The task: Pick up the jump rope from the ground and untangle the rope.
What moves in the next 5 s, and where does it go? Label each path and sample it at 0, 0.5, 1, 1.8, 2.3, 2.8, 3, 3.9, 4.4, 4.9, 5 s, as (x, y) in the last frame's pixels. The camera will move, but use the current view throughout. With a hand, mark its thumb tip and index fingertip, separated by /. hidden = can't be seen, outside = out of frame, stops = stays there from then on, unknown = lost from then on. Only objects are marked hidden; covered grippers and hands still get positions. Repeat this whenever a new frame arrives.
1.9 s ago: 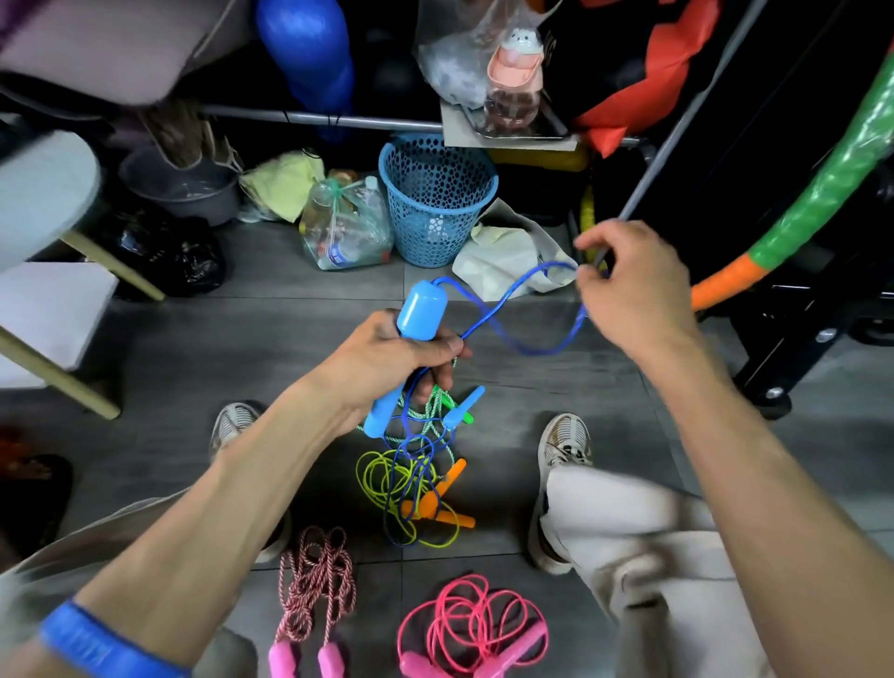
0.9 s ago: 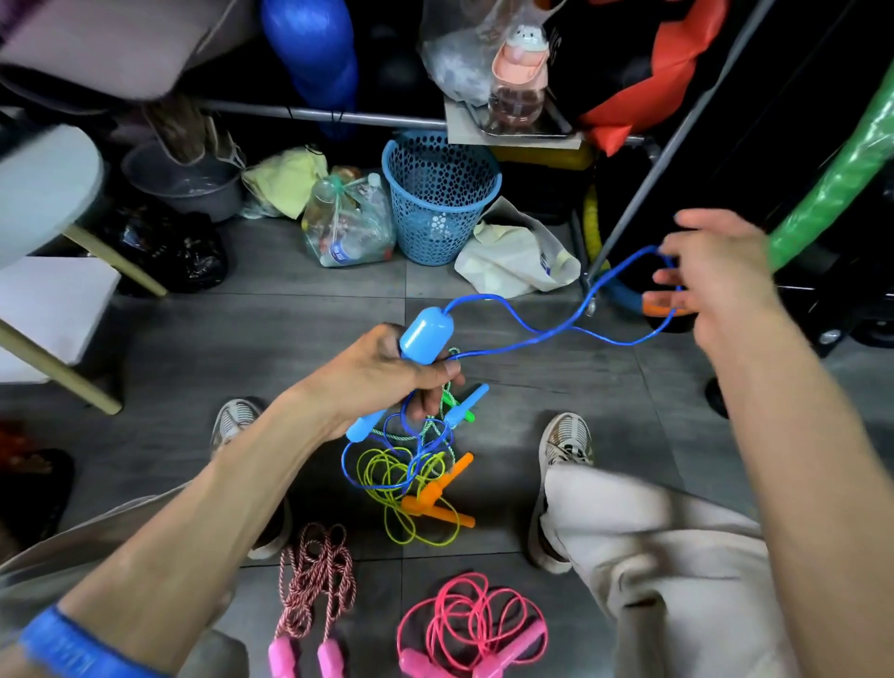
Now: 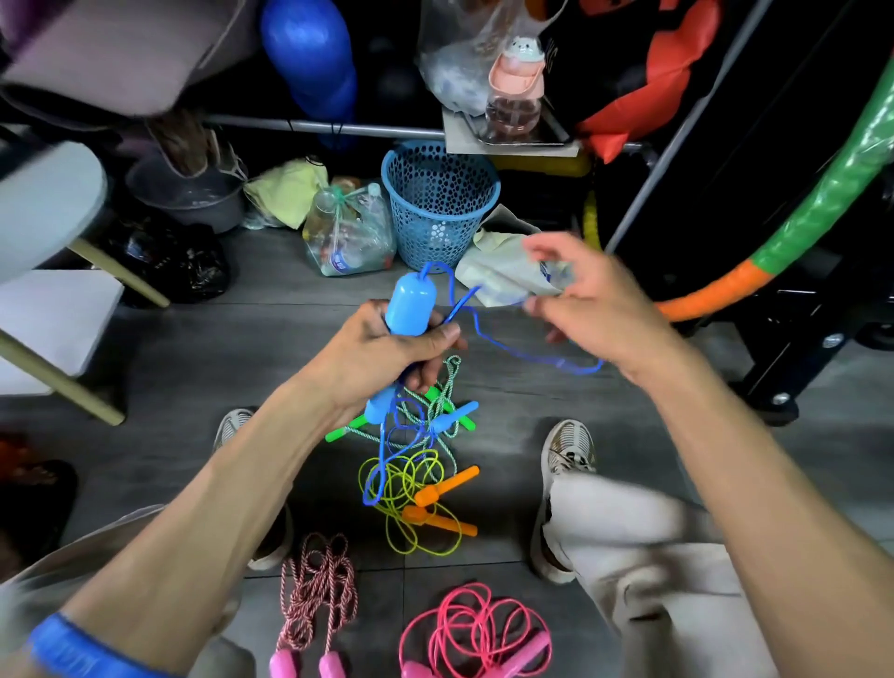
blue jump rope: (419, 343) (420, 352) (414, 344) (397, 332) (392, 311) (456, 341) (487, 344) (345, 289) (361, 291) (458, 326) (453, 325)
left hand: (454, 333)/(454, 352) (447, 341)/(442, 360) (438, 304)/(436, 308) (358, 245)/(368, 254) (218, 206)/(229, 214) (458, 344)/(457, 312) (499, 387)/(506, 356) (319, 270)/(342, 248) (287, 275)/(283, 264) (491, 377)/(467, 316) (472, 364)/(452, 323)
right hand: (525, 303)/(513, 257) (598, 224)/(589, 228) (458, 329)/(452, 277) (487, 297)/(486, 292) (638, 282)/(628, 294) (530, 230)/(518, 235) (586, 180)/(572, 178) (411, 415)/(397, 399) (514, 311)/(531, 333) (477, 235)/(477, 260) (487, 237)/(484, 260)

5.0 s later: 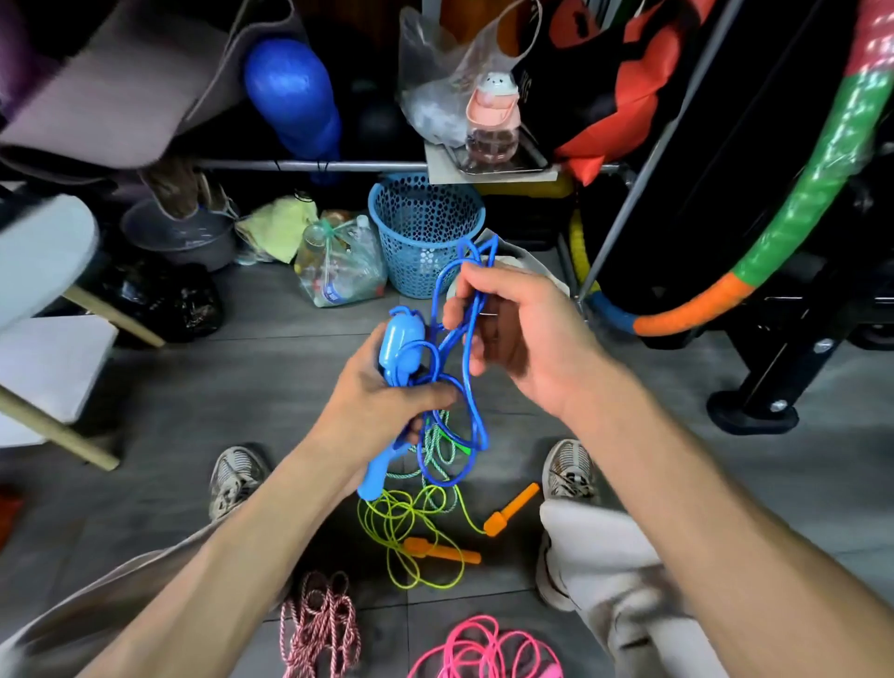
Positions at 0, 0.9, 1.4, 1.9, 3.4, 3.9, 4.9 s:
blue jump rope: (433, 361) (403, 413) (451, 338) (540, 388) (551, 466) stops
yellow jump rope with orange handles: (423, 531) (423, 531) (423, 531) (423, 531) (408, 540) (321, 447) (296, 458)
left hand: (455, 397)/(433, 358) (413, 380)/(409, 361) (384, 324)/(392, 320) (426, 460)/(432, 443) (334, 580)/(344, 569) (320, 481)/(313, 417) (320, 451)/(297, 450)
right hand: (461, 274)/(459, 297) (379, 448)/(366, 426) (458, 351)/(452, 338) (519, 388)/(523, 386) (405, 564)/(422, 584) (358, 475)/(347, 465) (385, 430)/(381, 429)

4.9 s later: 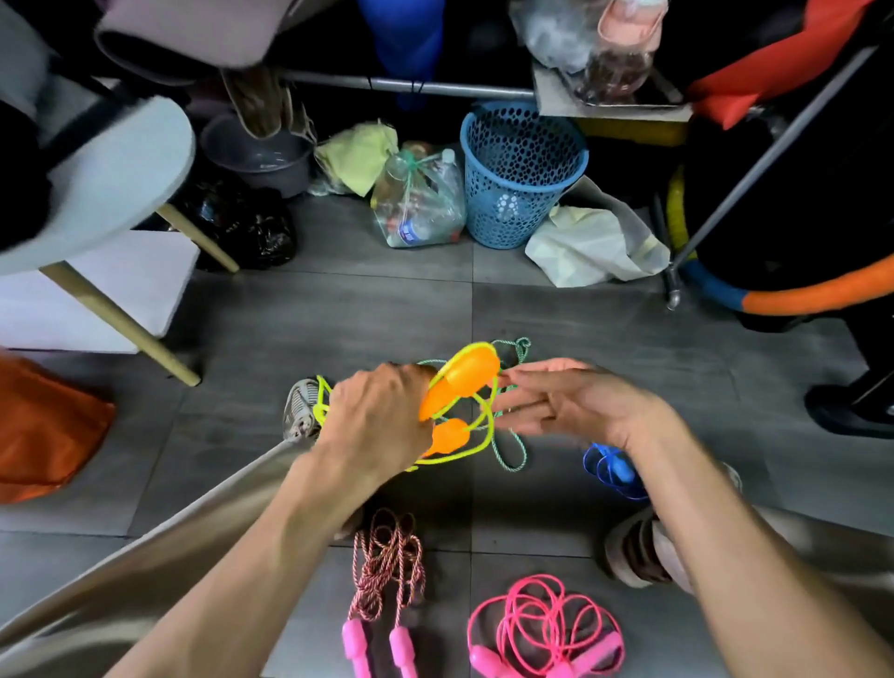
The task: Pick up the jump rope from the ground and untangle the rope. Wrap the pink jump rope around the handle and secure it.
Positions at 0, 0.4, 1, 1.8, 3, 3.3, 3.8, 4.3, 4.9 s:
yellow jump rope with orange handles: (444, 405) (407, 372) (433, 373) (405, 402) (451, 436) stops
solid pink jump rope: (545, 629) (545, 629) (545, 629) (545, 629) (545, 629) (545, 629) (545, 629) (545, 629) (545, 647)
green braided jump rope: (513, 419) (513, 419) (513, 419) (487, 384) (529, 394) stops
left hand: (445, 399)/(420, 394) (450, 337)/(446, 341) (457, 427)/(443, 384) (427, 419)/(416, 430) (551, 502)/(536, 512) (575, 586)/(557, 583) (522, 572)/(522, 582) (506, 627)/(507, 631) (540, 644)/(537, 639)
right hand: (508, 384)/(493, 382) (400, 476)/(395, 440) (467, 343)/(453, 346) (477, 427)/(465, 399) (603, 552)/(594, 539) (627, 622)/(612, 610) (588, 601)/(581, 598) outside (566, 655)/(544, 615)

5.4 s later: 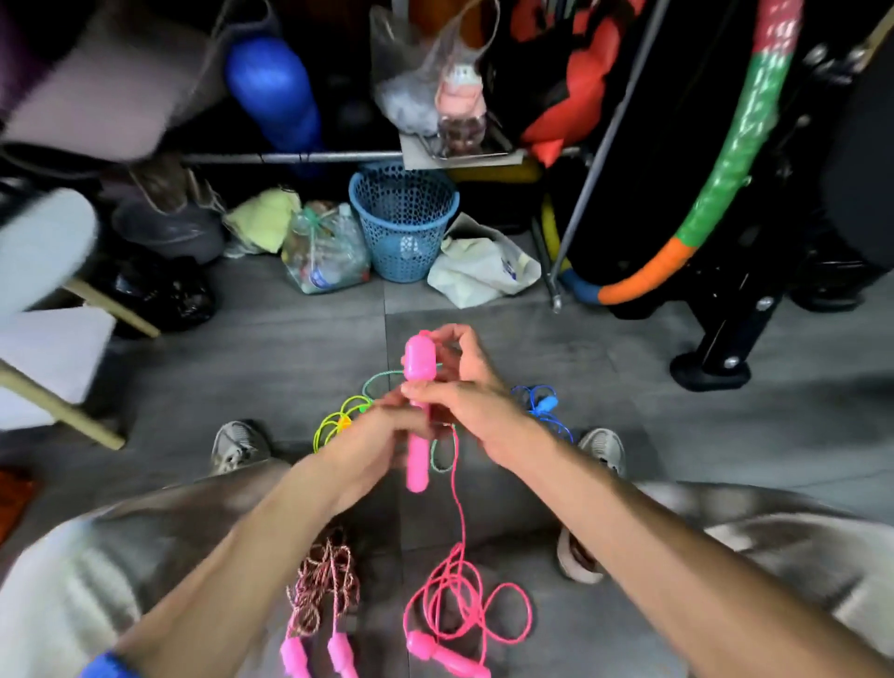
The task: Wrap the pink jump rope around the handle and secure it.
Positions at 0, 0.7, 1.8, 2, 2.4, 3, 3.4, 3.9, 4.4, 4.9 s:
solid pink jump rope: (450, 517) (445, 455) (392, 421) (400, 425) (403, 401) (408, 378) (406, 417) (398, 410) (423, 393) (414, 415)
left hand: (437, 442)/(456, 402) (418, 341)/(408, 355) (443, 354)/(441, 361) (446, 356)/(449, 370) (436, 352)/(437, 367) (423, 351)/(427, 371) (443, 361)/(444, 379) (456, 369)/(444, 382) (427, 355)/(433, 375) (446, 364)/(447, 382)
right hand: (404, 400)/(425, 343) (413, 331)/(425, 377) (443, 359)/(422, 329) (465, 330)/(457, 331) (497, 329)/(481, 286) (581, 272)/(583, 240) (491, 321)/(483, 324) (442, 381)/(419, 357) (607, 258)/(603, 252) (472, 321)/(469, 308)

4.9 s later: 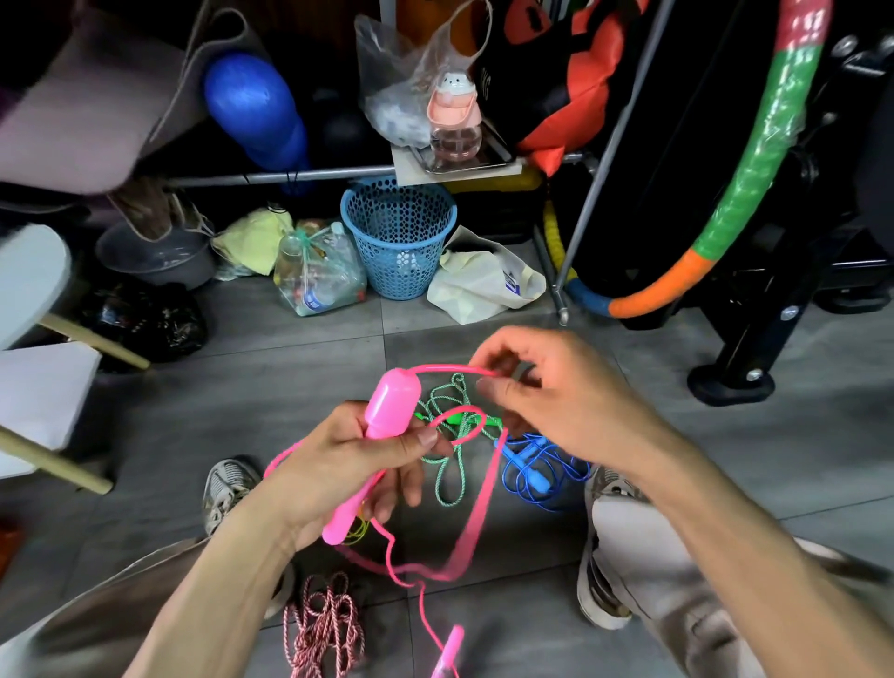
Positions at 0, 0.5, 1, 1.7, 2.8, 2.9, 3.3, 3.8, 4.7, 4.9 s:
solid pink jump rope: (412, 468) (410, 478) (389, 476) (428, 446) (395, 444) (396, 444) (388, 481) (388, 469) (416, 478) (409, 475)
left hand: (442, 438)/(444, 458) (443, 445)/(446, 471) (444, 431)/(443, 448) (434, 432)/(441, 457) (411, 421)/(414, 445) (404, 417)/(407, 437) (413, 422)/(425, 445) (415, 420)/(416, 447) (442, 447)/(448, 468) (451, 454)/(447, 473)
right hand: (472, 382)/(468, 366) (453, 430)/(441, 372) (425, 455)/(403, 418) (592, 319)/(604, 321) (547, 315)/(541, 324) (585, 308)/(578, 299) (461, 379)/(450, 385) (427, 433)/(412, 388) (458, 423)/(453, 427) (501, 369)/(497, 371)

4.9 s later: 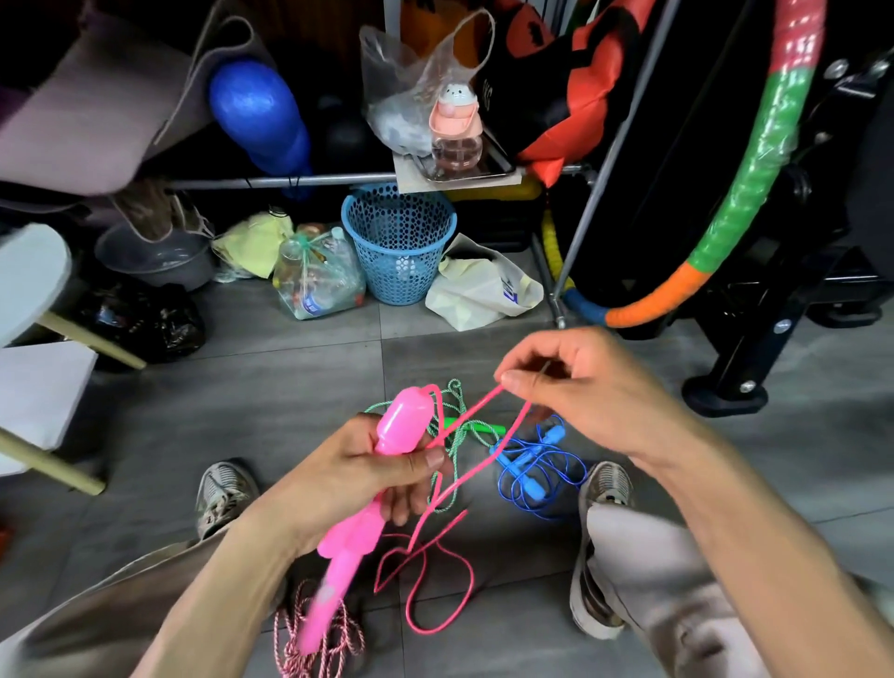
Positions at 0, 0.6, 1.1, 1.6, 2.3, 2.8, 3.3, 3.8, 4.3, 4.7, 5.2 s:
solid pink jump rope: (405, 482) (389, 469) (413, 469) (410, 473) (440, 446) (449, 437) (442, 424) (427, 413) (438, 434) (477, 493) (485, 469)
left hand: (447, 462)/(443, 480) (393, 397)/(416, 396) (450, 458)/(466, 469) (460, 467)/(449, 478) (462, 466)/(468, 487) (475, 453)/(473, 483) (461, 427)/(468, 470) (440, 422)/(460, 451) (438, 443)/(435, 464) (469, 506)/(450, 516) (475, 503)/(471, 480)
right hand: (498, 379)/(494, 380) (391, 498)/(390, 464) (445, 401)/(430, 385) (412, 428)/(401, 412) (447, 392)/(428, 363) (463, 377)/(446, 345) (505, 355)/(475, 332) (462, 362)/(468, 356) (462, 449)/(465, 464) (475, 453)/(465, 406) (474, 416)/(468, 411)

